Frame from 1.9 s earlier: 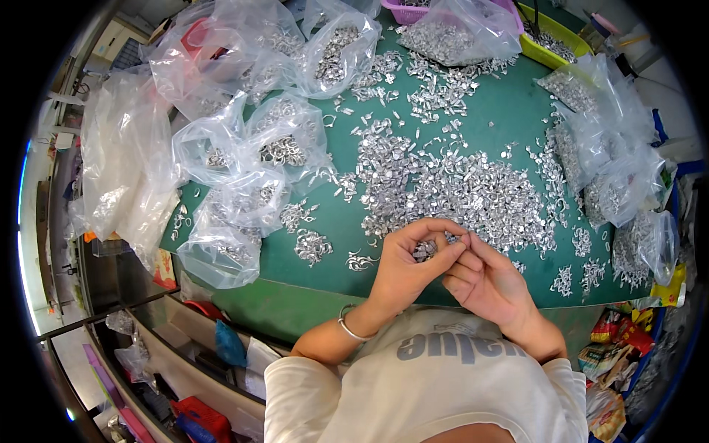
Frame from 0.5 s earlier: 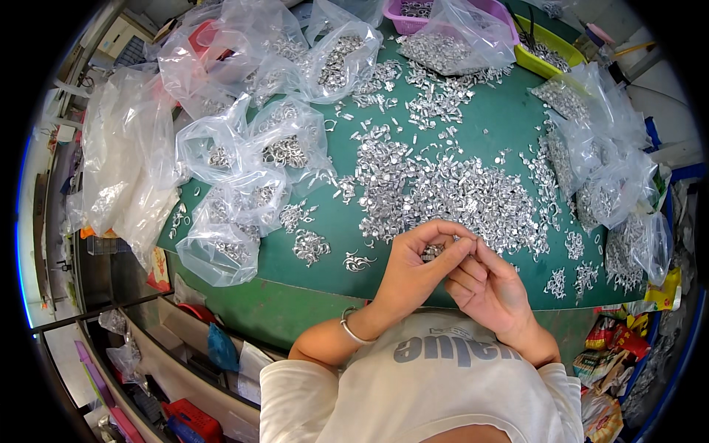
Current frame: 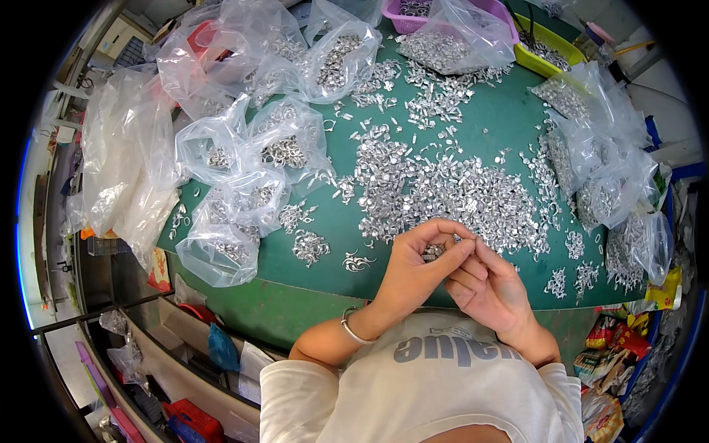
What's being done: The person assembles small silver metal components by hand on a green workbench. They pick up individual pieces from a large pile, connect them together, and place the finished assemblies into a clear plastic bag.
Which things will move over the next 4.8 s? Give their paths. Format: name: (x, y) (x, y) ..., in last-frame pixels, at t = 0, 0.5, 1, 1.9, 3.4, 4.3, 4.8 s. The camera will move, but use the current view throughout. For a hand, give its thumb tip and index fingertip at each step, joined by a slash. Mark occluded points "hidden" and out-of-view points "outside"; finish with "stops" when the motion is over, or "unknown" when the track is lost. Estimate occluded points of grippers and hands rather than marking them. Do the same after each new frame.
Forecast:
handful of small silver metal pieces: (433, 253) hidden hidden hidden hidden (544, 279) (665, 252)
left hand: (464, 240)/(470, 235) (448, 227)/(465, 229) (389, 227)/(389, 222) (379, 215)/(378, 209) (409, 230)/(411, 223) (559, 275)/(574, 257) (528, 228)/(537, 216)
right hand: (480, 235)/(471, 248) (482, 233)/(472, 241) (427, 246)/(427, 219) (447, 258)/(444, 253) (477, 257)/(481, 249) (539, 252)/(532, 244) (676, 241)/(669, 240)

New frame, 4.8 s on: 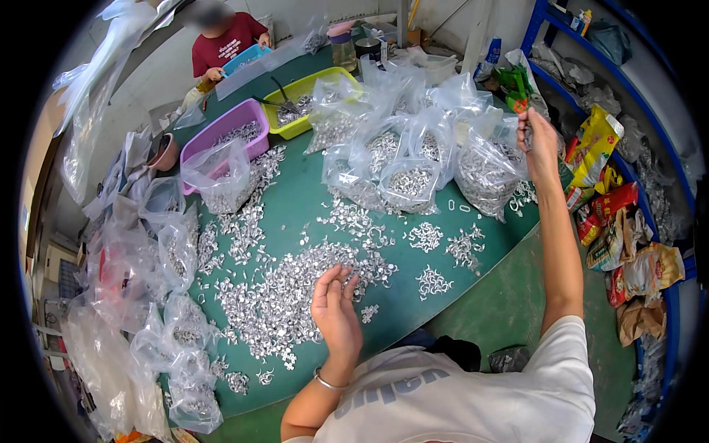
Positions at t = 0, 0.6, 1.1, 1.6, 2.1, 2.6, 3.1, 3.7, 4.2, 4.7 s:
left hand: (335, 282)/(337, 266) (359, 282)/(359, 262) (364, 334)/(371, 325) (363, 354)/(365, 342) (351, 350)/(360, 341) (330, 326)/(317, 300) (302, 301)/(288, 279) (311, 321)/(306, 307) (294, 313)/(289, 302) (329, 342)/(325, 334)
right hand: (528, 112)/(520, 121) (488, 179)/(454, 179) (385, 315)/(350, 333) (378, 325)/(350, 357) (371, 327)/(344, 353) (346, 319)/(334, 302) (330, 263)/(326, 254) (342, 305)/(327, 291) (340, 286)/(335, 281) (306, 292)/(289, 274)

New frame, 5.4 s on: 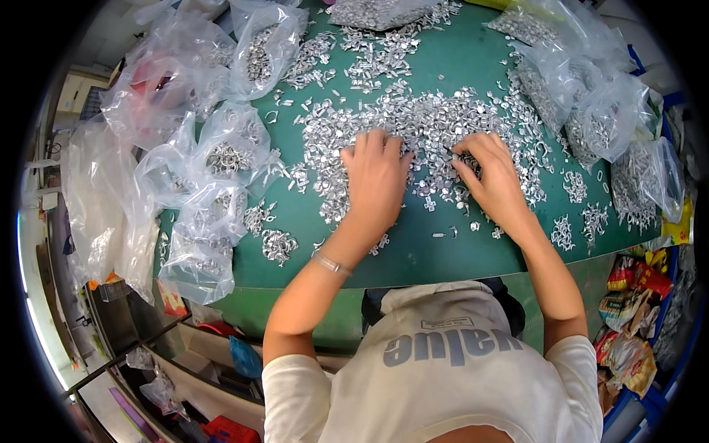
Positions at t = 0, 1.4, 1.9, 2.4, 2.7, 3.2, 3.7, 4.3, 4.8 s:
small elongated silver metal piece: hidden (439, 204) (461, 206) (477, 227) (490, 232) (504, 240) (504, 247) (502, 245) (500, 242)
left hand: (407, 158)/(405, 145) (436, 219)/(437, 196) (445, 227)/(451, 208) (462, 239)/(471, 218) (476, 246)/(485, 224) (489, 253)/(501, 234) (491, 256)/(503, 242) (488, 247)/(502, 242) (485, 243)/(497, 242)
right hand: (460, 166)/(461, 155) (453, 204)/(454, 185) (491, 215)/(464, 209) (493, 228)/(467, 225) (497, 230)/(484, 234) (505, 232)/(487, 239) (505, 237)/(490, 246) (506, 238)/(494, 249) (501, 235)/(489, 245)

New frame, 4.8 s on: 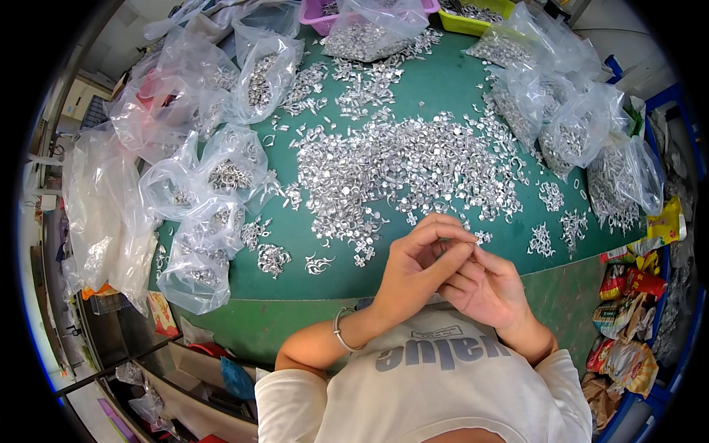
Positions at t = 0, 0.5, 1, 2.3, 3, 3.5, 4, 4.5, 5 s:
left hand: (459, 246)/(471, 245) (376, 179)/(375, 163) (373, 166)/(373, 152) (394, 193)/(399, 183) (370, 157)/(374, 143) (388, 193)/(393, 183) (390, 215)/(394, 204) (420, 252)/(428, 240) (388, 212)/(394, 193)
right hand: (475, 240)/(464, 249) (450, 206)/(451, 205) (423, 143)/(423, 133) (415, 130)/(404, 123) (438, 231)/(427, 213) (443, 154)/(442, 134) (414, 129)/(405, 111) (414, 125)/(412, 109) (438, 234)/(426, 219)

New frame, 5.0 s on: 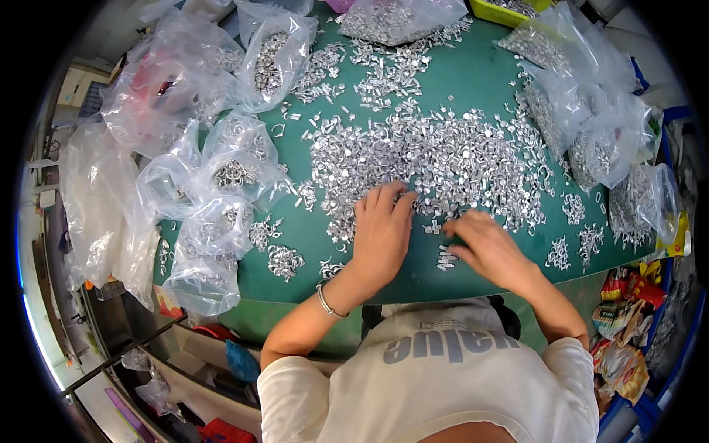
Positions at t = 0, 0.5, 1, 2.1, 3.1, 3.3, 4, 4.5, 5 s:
left hand: (410, 216)/(418, 197) (451, 258)/(458, 240) (429, 256)/(436, 236) (378, 157)/(382, 143) (361, 146)/(361, 135) (360, 129)/(360, 120) (371, 123)/(370, 114) (439, 256)/(447, 244) (440, 266)/(449, 243)
right hand: (460, 242)/(449, 226) (470, 243)/(457, 251) (470, 249)/(464, 252) (412, 152)/(401, 129) (418, 121)/(405, 110) (421, 118)/(405, 108) (460, 246)/(449, 226) (471, 219)/(470, 227) (476, 246)/(472, 238)

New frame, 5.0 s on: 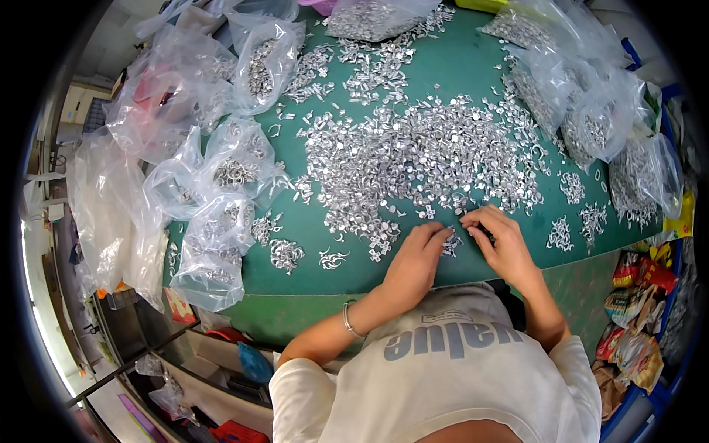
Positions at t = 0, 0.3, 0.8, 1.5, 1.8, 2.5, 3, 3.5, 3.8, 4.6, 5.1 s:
left hand: (439, 252)/(446, 228) (442, 258)/(449, 230) (450, 261)/(456, 235) (438, 213)/(439, 205) (414, 199)/(419, 174) (461, 177)/(466, 164) (435, 166)/(442, 159) (439, 170)/(445, 160) (444, 170)/(446, 161) (438, 240)/(445, 230) (435, 248)/(452, 230)
right hand: (473, 230)/(469, 221) (474, 244)/(470, 231) (479, 227)/(480, 221) (493, 221)/(497, 210) (510, 199)/(516, 181) (503, 191)/(505, 172) (489, 172)/(491, 145) (480, 141)/(484, 108) (480, 163)/(482, 125) (470, 135)/(468, 111) (469, 232)/(461, 206)

